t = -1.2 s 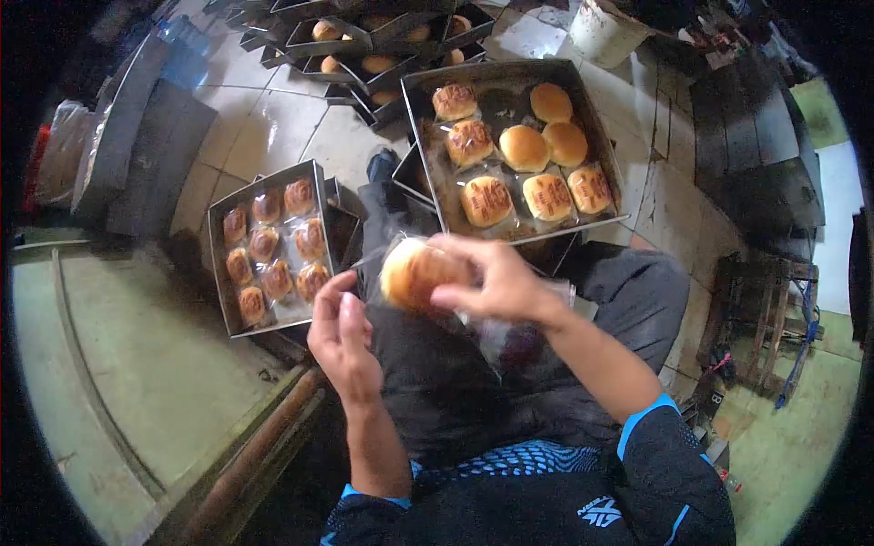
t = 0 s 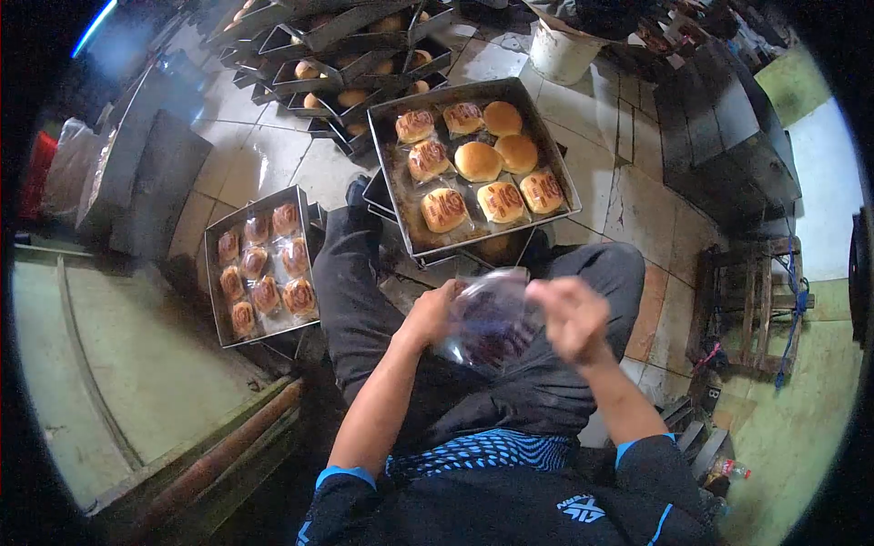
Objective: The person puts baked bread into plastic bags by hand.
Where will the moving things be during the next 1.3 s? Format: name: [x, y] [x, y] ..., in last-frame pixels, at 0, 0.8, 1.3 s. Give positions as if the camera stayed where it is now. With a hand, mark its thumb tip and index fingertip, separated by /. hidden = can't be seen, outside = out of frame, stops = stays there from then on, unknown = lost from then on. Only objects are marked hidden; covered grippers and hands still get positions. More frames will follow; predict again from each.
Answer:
empty clear plastic bag: [489, 311] [488, 299] [512, 294]
left hand: [466, 333]/[458, 283] [465, 292]/[465, 279] [475, 307]/[460, 268]
right hand: [548, 301]/[535, 286] [522, 282]/[525, 272] [562, 271]/[560, 261]

